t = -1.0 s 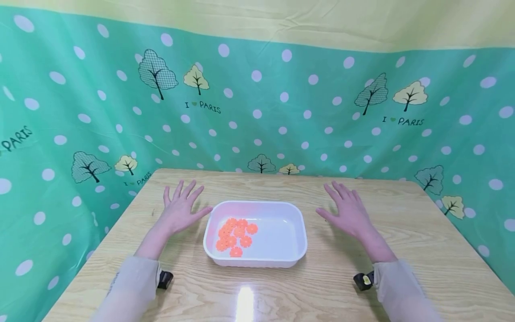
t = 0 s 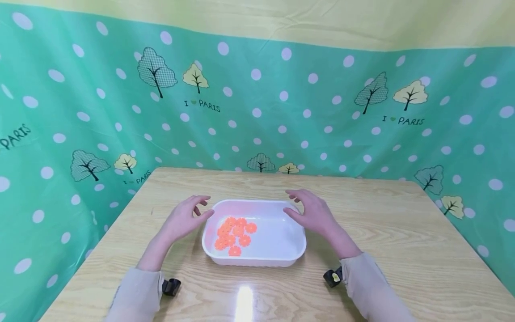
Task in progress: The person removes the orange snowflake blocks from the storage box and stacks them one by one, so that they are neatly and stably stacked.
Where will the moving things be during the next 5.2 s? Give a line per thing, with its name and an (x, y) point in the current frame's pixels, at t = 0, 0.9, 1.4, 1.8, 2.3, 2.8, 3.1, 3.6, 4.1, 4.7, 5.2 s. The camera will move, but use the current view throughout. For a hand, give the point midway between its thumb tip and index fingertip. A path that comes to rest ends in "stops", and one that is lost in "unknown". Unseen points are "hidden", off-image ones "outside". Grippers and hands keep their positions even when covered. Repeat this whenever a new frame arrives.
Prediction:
left hand: (207, 206) (211, 218) stops
right hand: (282, 202) (255, 220) (244, 228) (241, 237) (239, 244) (239, 248) (240, 248) (240, 247) (243, 242) stops

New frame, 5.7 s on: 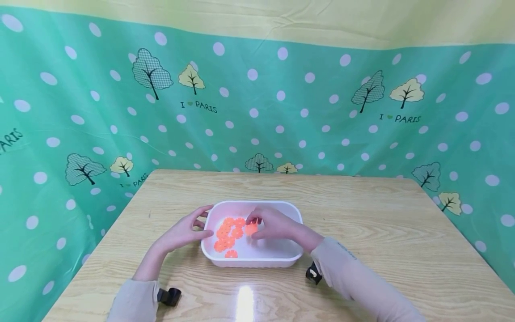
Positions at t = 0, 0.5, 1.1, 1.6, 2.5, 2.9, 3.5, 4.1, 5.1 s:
orange snowflake block: (251, 229) (263, 223) (283, 216) (303, 214) (325, 223) (330, 230) stops
right hand: (246, 234) (259, 227) (279, 220) (300, 217) (321, 228) (327, 234) (328, 235) (327, 235) (322, 229)

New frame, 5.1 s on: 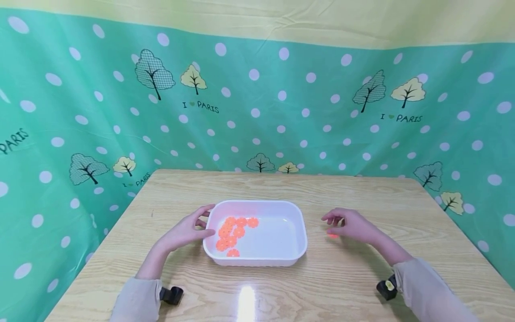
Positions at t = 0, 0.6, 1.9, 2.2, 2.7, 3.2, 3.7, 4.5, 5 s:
orange snowflake block: (233, 253) (233, 253) (233, 253) (233, 253) (233, 253) (235, 252) (237, 252) (240, 249) (243, 239)
right hand: (324, 228) (299, 223) (240, 246) (235, 250) (229, 256) (230, 256) (233, 254) (235, 252) (238, 243)

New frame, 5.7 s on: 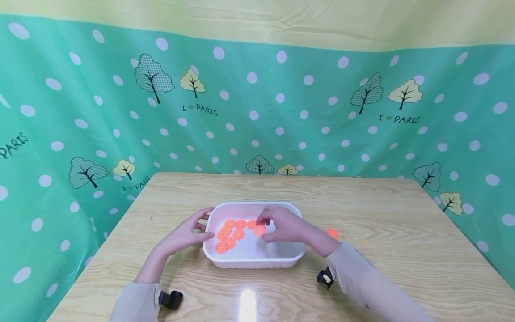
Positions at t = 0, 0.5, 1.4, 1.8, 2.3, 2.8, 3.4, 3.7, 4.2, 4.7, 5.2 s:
orange snowflake block: (260, 230) (278, 226) (304, 217) (317, 219) (327, 222) (332, 229) stops
right hand: (257, 234) (276, 229) (301, 221) (315, 223) (324, 226) (330, 232) (329, 236) (329, 236) (326, 232) (308, 220) (285, 214)

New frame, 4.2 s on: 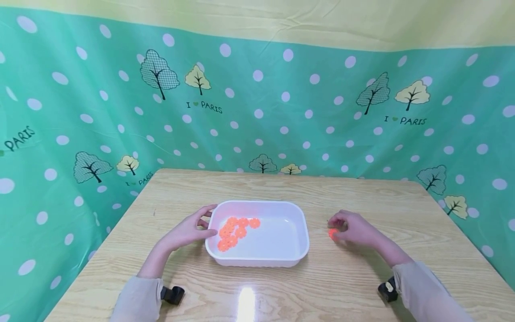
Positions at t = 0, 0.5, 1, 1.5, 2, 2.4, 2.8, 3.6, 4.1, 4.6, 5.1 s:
orange snowflake block: (255, 224) (255, 224) (255, 224) (255, 224) (255, 224) (255, 223) (256, 226) (258, 230) (264, 225) (275, 219) (288, 215)
right hand: (329, 232) (311, 220) (288, 214) (264, 217) (253, 224) (250, 228) (250, 231) (253, 234) (258, 230) (268, 223) (281, 218)

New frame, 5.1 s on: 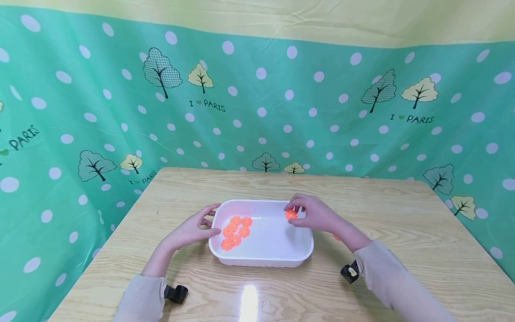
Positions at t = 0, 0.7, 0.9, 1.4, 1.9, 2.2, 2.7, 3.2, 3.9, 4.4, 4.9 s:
orange snowflake block: (291, 215) (310, 212) (315, 213) (328, 218) (336, 225) (338, 229) (338, 232) stops
right hand: (284, 218) (304, 216) (309, 215) (322, 221) (331, 227) (332, 232) (334, 235) (333, 236) (331, 229) (313, 216) (284, 215)

